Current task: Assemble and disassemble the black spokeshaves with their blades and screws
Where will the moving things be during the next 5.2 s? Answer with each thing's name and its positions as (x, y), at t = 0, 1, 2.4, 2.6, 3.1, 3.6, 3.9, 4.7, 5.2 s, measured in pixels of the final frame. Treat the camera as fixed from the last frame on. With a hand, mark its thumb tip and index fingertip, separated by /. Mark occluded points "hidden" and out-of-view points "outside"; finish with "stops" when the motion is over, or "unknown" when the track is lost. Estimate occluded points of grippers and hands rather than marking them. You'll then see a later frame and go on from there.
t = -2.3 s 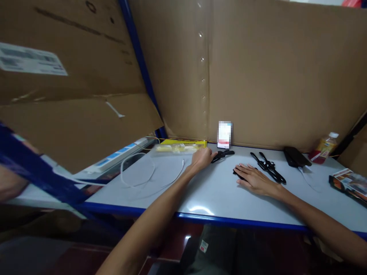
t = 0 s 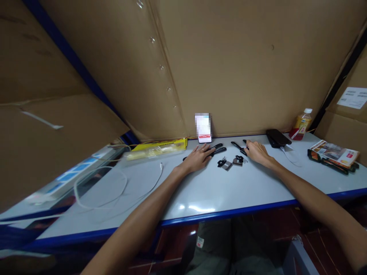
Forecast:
black spokeshave: (243, 150) (242, 150) (230, 170) (229, 174) (230, 175) (229, 175) (229, 175) (228, 173) (227, 172)
left hand: (210, 156)/(215, 149) (207, 155)/(208, 147) (212, 150)/(215, 150) (216, 154)/(218, 156) (220, 163)/(214, 170) (220, 163)/(214, 170) stops
right hand: (246, 149)/(247, 146) (245, 153)/(246, 149) (230, 172)/(227, 167) (229, 178)/(226, 174) (243, 152)/(247, 158) (248, 146)/(250, 152) (246, 142)/(246, 148) (232, 169)/(231, 171) (232, 169)/(233, 171)

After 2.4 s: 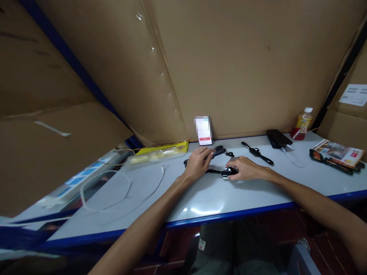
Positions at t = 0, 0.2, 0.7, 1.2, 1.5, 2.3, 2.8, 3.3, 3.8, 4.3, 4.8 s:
left hand: (211, 152)/(215, 152) (216, 157)/(218, 158) (219, 165)/(215, 172) (220, 165)/(214, 172) (220, 166)/(214, 172) (222, 167)/(218, 173) (223, 165)/(216, 174) (223, 170)/(217, 179) stops
right hand: (230, 174)/(227, 169) (228, 180)/(226, 176) (243, 153)/(246, 159) (248, 147)/(250, 154) (245, 144)/(246, 150) (231, 171)/(231, 173) (232, 171)/(233, 173) (232, 172)/(232, 173) stops

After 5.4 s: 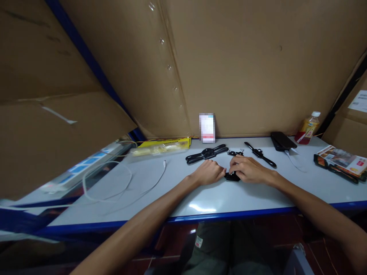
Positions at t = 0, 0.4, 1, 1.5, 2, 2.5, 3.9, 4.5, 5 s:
right hand: (237, 170)/(231, 176) (238, 169)/(231, 175) (238, 169)/(235, 177) (237, 170)/(234, 178) (237, 170)/(233, 179) (237, 171)/(232, 179) (233, 173)/(229, 173) (232, 172)/(228, 175) (231, 175)/(233, 170)

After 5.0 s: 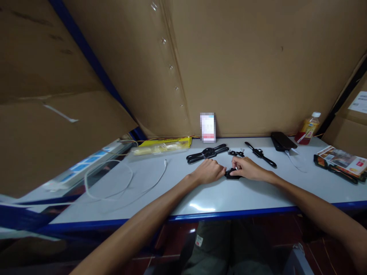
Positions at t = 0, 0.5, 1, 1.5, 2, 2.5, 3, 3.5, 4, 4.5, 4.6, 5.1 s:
spokeshave blade with black cap: (232, 170) (231, 170) (246, 149) (250, 154) (249, 156) stops
right hand: (231, 174)/(233, 170) (231, 170)/(235, 170) (247, 144)/(251, 149) (250, 150)/(253, 154) (251, 152)/(252, 154) (247, 153)/(249, 154) (247, 156)/(249, 158) stops

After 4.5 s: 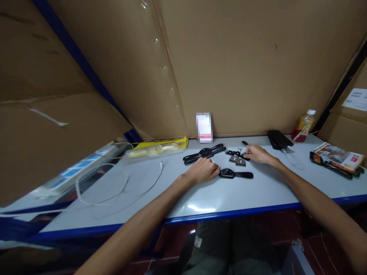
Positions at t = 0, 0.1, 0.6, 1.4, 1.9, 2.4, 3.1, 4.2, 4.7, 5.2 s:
black spokeshave: (227, 173) (227, 173) (226, 174) (225, 174) (226, 174) (223, 174) (206, 167) (210, 162) (208, 160) (208, 158)
left hand: (219, 167)/(212, 175) (219, 168)/(211, 175) (217, 168)/(211, 175) (216, 168)/(211, 173) (223, 169)/(222, 168) (226, 178)/(228, 173) (202, 171)/(203, 168) (204, 167)/(202, 165) (203, 164)/(199, 164) (204, 163)/(200, 162)
right hand: (245, 156)/(246, 156) (246, 156)/(246, 155) (246, 155)/(246, 155) (246, 155)/(246, 155) (247, 150)/(246, 150) (248, 150)/(246, 150) (245, 150)/(242, 150) (240, 149)/(239, 149) (244, 149)/(242, 150) (244, 150)/(241, 153)

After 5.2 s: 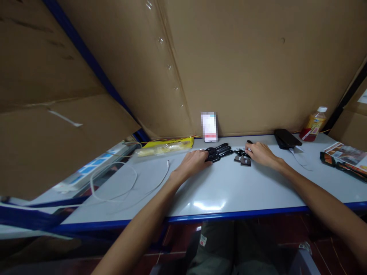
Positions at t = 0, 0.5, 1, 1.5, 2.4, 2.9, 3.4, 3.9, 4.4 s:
left hand: (209, 162)/(205, 162) (210, 162)/(206, 160) (194, 156)/(194, 154) (192, 157)/(197, 154) stops

